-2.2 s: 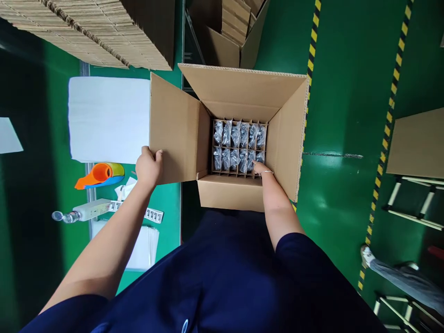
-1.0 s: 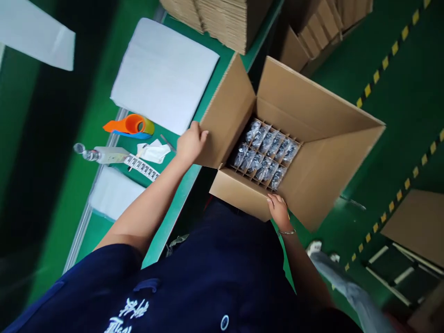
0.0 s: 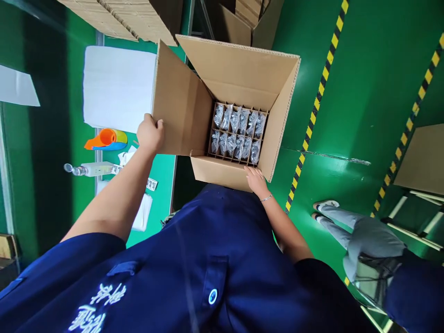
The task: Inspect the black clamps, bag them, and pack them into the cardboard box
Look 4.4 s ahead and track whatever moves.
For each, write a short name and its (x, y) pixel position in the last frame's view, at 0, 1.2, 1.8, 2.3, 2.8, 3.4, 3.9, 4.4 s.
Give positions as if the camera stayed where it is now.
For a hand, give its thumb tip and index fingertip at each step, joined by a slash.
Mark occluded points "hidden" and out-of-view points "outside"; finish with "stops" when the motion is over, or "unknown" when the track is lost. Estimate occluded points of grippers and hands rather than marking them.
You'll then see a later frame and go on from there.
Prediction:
open cardboard box: (234, 120) (223, 109) (218, 110) (216, 112) (215, 114) (221, 115) (242, 122) (239, 122)
left hand: (160, 121)/(155, 121) (164, 123)/(161, 126) (164, 122)/(163, 125) (163, 122)/(164, 125) (162, 122)/(162, 125) (171, 122)/(174, 112) (227, 127)/(226, 125) (227, 126)/(226, 123)
right hand: (248, 176)/(244, 168) (270, 151)/(287, 141) (271, 150)/(291, 141) (269, 149)/(290, 140) (269, 149)/(289, 139) (269, 147)/(289, 141) (274, 156)/(294, 146) unknown

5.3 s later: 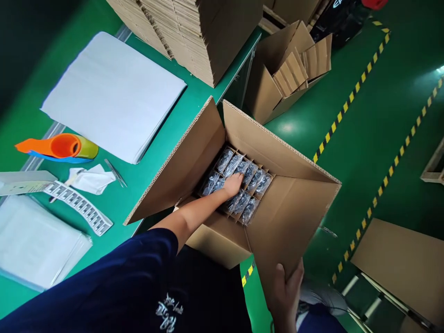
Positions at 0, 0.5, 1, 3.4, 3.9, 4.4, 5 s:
open cardboard box: (241, 187) (240, 183) (237, 182) (252, 187) (259, 187) (261, 190) (241, 191)
left hand: (244, 189)/(245, 182) (254, 196)/(255, 190) (255, 206)/(260, 201) (223, 196)/(220, 192) unknown
right hand: (282, 263)/(298, 253) (282, 264)/(294, 252) (280, 264)/(296, 252) (280, 260)/(304, 250) (280, 260)/(305, 249) (281, 260)/(304, 246) outside

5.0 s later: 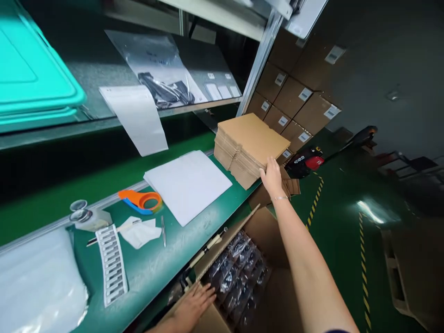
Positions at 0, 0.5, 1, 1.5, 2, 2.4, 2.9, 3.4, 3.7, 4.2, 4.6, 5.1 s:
open cardboard box: (246, 277) (255, 295) (257, 281) stops
flat notched cardboard sheet: (254, 137) (270, 150) (293, 314) (254, 292) (241, 269) (249, 283) (264, 307) stops
left hand: (198, 323)/(219, 299) (216, 307)/(228, 282) (257, 290)/(256, 289) (229, 275)/(229, 255) (222, 303)/(223, 292) (186, 282)/(191, 283) (178, 235)/(184, 236) (172, 221)/(178, 220) (178, 213)/(179, 213) stops
right hand: (262, 171)/(269, 163) (321, 202)/(314, 190) outside outside/(289, 316) (233, 302)/(236, 287) unknown

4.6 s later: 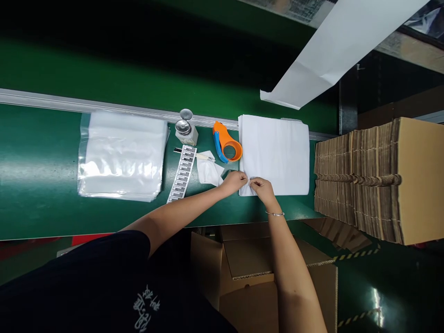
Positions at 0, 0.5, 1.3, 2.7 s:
white foam sheet: (274, 155) (275, 156) (275, 156) (291, 188)
left hand: (246, 180)/(246, 185) (245, 181)/(245, 185) (249, 181)/(247, 185) (280, 184)/(279, 179)
right hand: (251, 183)/(248, 185) (251, 183)/(248, 185) (251, 183)/(248, 184) (281, 240)/(274, 230)

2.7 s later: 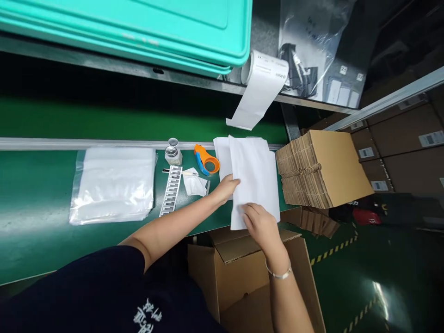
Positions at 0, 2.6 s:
white foam sheet: (254, 181) (252, 303)
left hand: (245, 178)/(245, 177) outside
right hand: (251, 214)/(246, 211) outside

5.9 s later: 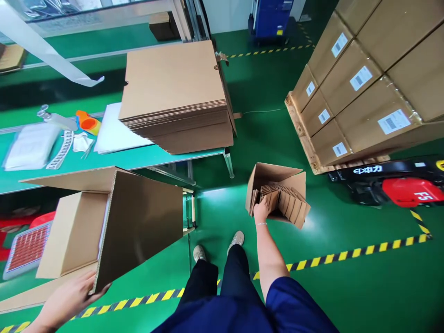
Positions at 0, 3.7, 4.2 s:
cardboard divider grid: (269, 199) outside (21, 244)
left hand: (113, 284)/(100, 294) outside/(14, 249) outside/(32, 236)
right hand: (255, 202)/(261, 199) outside/(5, 168) (30, 197)/(50, 192)

